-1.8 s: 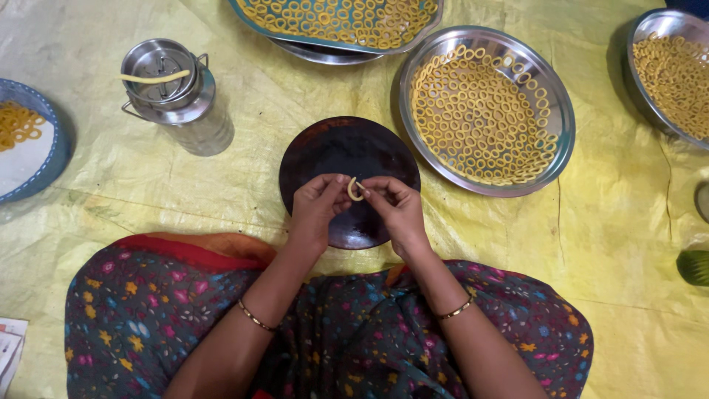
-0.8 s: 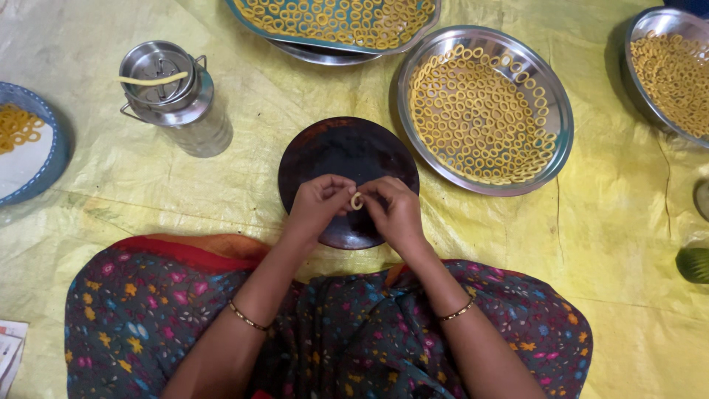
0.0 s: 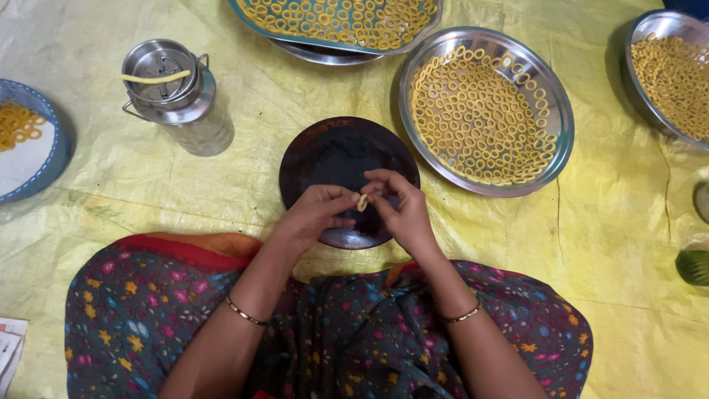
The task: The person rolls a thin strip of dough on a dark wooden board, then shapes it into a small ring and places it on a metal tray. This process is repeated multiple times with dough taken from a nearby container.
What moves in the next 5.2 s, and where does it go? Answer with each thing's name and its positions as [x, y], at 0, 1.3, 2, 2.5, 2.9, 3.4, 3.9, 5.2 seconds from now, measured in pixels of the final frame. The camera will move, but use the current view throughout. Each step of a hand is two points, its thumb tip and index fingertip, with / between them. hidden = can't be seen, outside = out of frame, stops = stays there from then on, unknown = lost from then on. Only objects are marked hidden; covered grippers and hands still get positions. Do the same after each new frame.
small yellow dough ring: [362, 202] [351, 191] [349, 196] [356, 194] [355, 194] [354, 195] [355, 192] [363, 204]
left hand: [354, 196]/[359, 201] [353, 198]/[362, 183] [344, 184]/[350, 193] [350, 192]/[357, 190] [350, 191]/[358, 190] [349, 191]/[356, 194] [344, 184]/[357, 190] [354, 192]/[360, 205]
right hand: [372, 197]/[369, 176] [379, 191]/[376, 175] [378, 191]/[376, 178] [376, 189]/[374, 178] [375, 195]/[364, 182] [374, 200]/[356, 184] [375, 193]/[369, 178] [369, 199]/[366, 186]

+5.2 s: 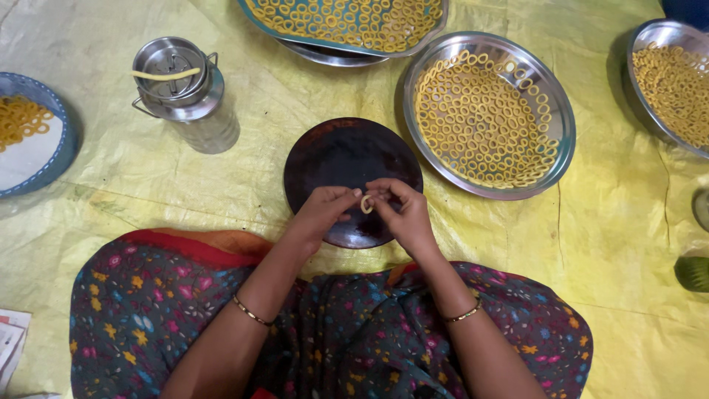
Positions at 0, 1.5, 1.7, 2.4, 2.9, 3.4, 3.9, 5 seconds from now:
small yellow dough ring: [367, 204] [356, 194] [358, 194] [357, 186] [355, 189] [350, 187] [359, 186] [357, 196]
left hand: [358, 192]/[364, 205] [347, 184]/[357, 190] [350, 188]/[359, 192] [355, 190]/[359, 191] [347, 183]/[356, 189] [344, 183]/[352, 188] [357, 194]/[355, 187] [353, 191]/[353, 193]

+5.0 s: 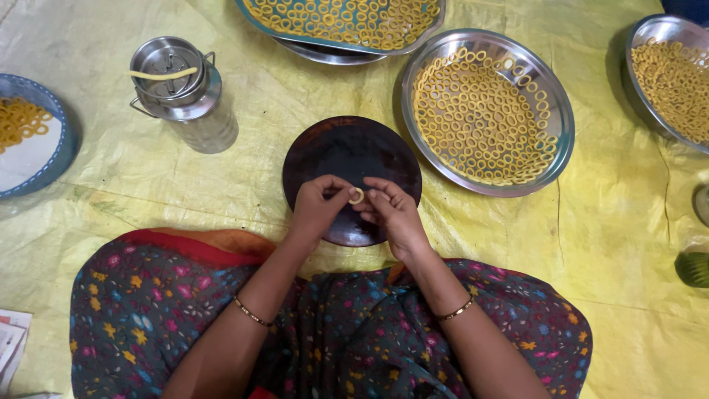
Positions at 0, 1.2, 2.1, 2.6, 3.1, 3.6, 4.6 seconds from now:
left hand: [352, 190]/[352, 192] [355, 197]/[357, 203] [357, 196]/[364, 195] [356, 196]/[365, 192] [359, 204]/[363, 196] [348, 193]/[354, 189] [348, 197]/[352, 203]

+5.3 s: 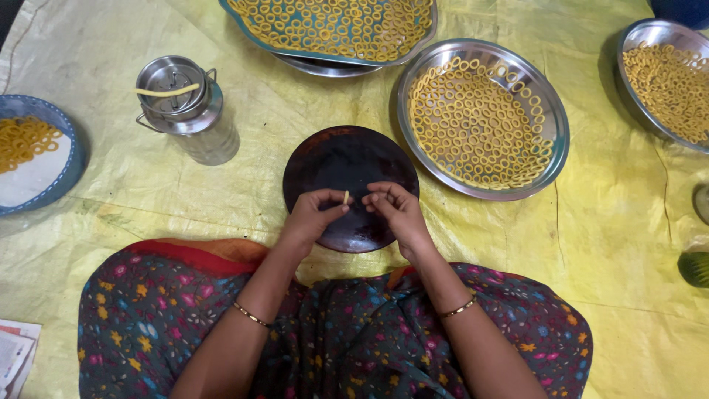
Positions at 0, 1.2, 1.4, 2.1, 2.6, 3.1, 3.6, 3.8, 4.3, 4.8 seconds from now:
small yellow dough ring: [346, 198] [344, 205] [347, 200] [344, 215] [344, 215] [343, 205] [353, 201] [385, 179] hidden hidden
left hand: [347, 210]/[349, 200] [346, 202]/[346, 208] [349, 207]/[348, 204] [337, 218]/[335, 208] [341, 213]/[341, 206] [342, 204]/[339, 201] [354, 202]/[351, 192] [386, 182]/[385, 170] [424, 159]/[432, 157] [424, 163]/[434, 162]
right hand: [373, 197]/[368, 187] [372, 197]/[367, 190] [370, 199]/[365, 192] [371, 198]/[365, 192] [373, 198]/[368, 191] [371, 197]/[367, 191] [437, 162]/[435, 155] [523, 150]/[521, 142] [549, 138]/[547, 131] [547, 138]/[545, 130]

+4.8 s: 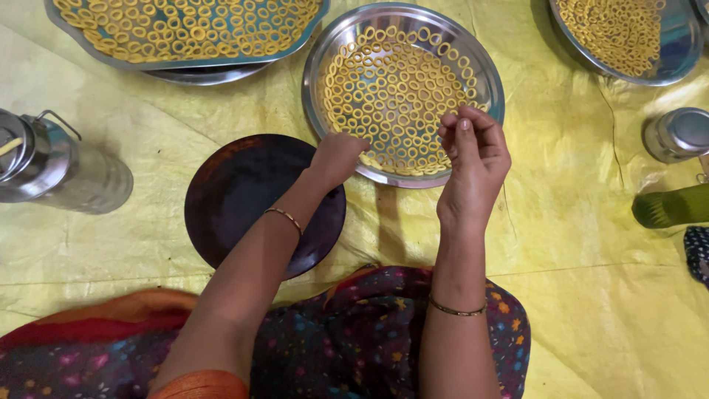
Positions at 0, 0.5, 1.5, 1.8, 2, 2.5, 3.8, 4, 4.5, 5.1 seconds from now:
thin yellow dough strip: [10, 145] [10, 145] outside [191, 181] [229, 183] [272, 224] [286, 188] [292, 208] [283, 223] [301, 248]
left hand: [355, 153]/[366, 150] [282, 179]/[283, 172] outside [171, 166]/[178, 164] [225, 187]/[227, 185] [255, 182]/[236, 155] [293, 169]/[268, 131] [309, 219]/[292, 174] [286, 188]/[254, 148] [310, 276]/[300, 227]
right hand: [465, 121]/[462, 111] [382, 140]/[379, 132] [287, 210]/[286, 192] [296, 202]/[295, 184] [300, 201]/[301, 184] [315, 181]/[315, 170] [310, 181]/[311, 168] [307, 183]/[309, 170] stops

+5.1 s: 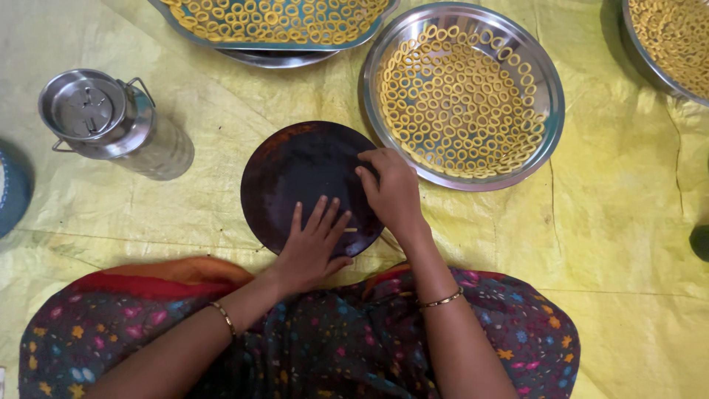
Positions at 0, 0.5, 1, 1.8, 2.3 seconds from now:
thin yellow dough strip: [348, 229] [340, 185] [296, 225] [303, 212] [300, 226]
left hand: [351, 259]/[346, 211] [356, 167]/[339, 125] [377, 214]/[363, 164] [380, 211]/[369, 167] [370, 251]/[366, 202]
right hand: [360, 169]/[362, 157] [370, 158]/[373, 148] [365, 162]/[370, 150] [367, 162]/[370, 149] [361, 165]/[365, 151]

